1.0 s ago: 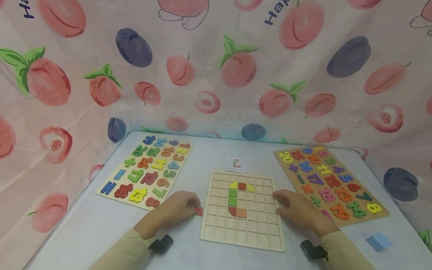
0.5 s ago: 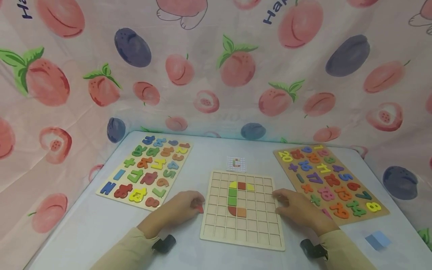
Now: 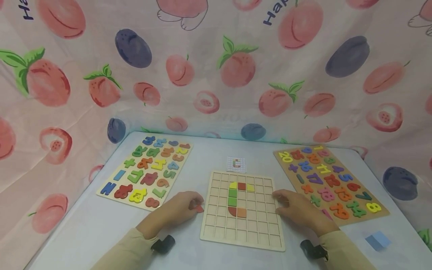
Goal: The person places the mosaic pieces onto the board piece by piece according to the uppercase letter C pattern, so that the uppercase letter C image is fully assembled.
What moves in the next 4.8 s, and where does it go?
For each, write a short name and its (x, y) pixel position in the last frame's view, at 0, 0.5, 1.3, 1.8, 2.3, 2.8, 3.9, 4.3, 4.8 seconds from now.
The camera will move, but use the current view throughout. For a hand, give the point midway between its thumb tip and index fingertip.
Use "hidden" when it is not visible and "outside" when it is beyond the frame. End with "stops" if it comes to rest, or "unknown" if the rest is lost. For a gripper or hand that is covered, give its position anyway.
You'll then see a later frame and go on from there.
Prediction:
red quarter-circle mosaic piece: (200, 209) (199, 208) (202, 207) (214, 208) (222, 210) (226, 210) (235, 209) (238, 210) (240, 209)
left hand: (203, 207) (201, 207) (204, 207) (217, 207) (225, 208) (228, 210) (238, 208) stops

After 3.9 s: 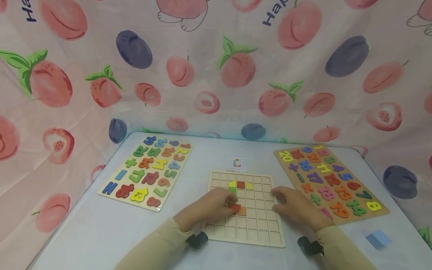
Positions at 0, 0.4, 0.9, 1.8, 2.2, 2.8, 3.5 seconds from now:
red quarter-circle mosaic piece: (236, 208) (239, 209) (241, 209) (247, 209) (248, 209) (250, 209) hidden
left hand: (239, 207) (241, 207) (242, 207) (250, 208) stops

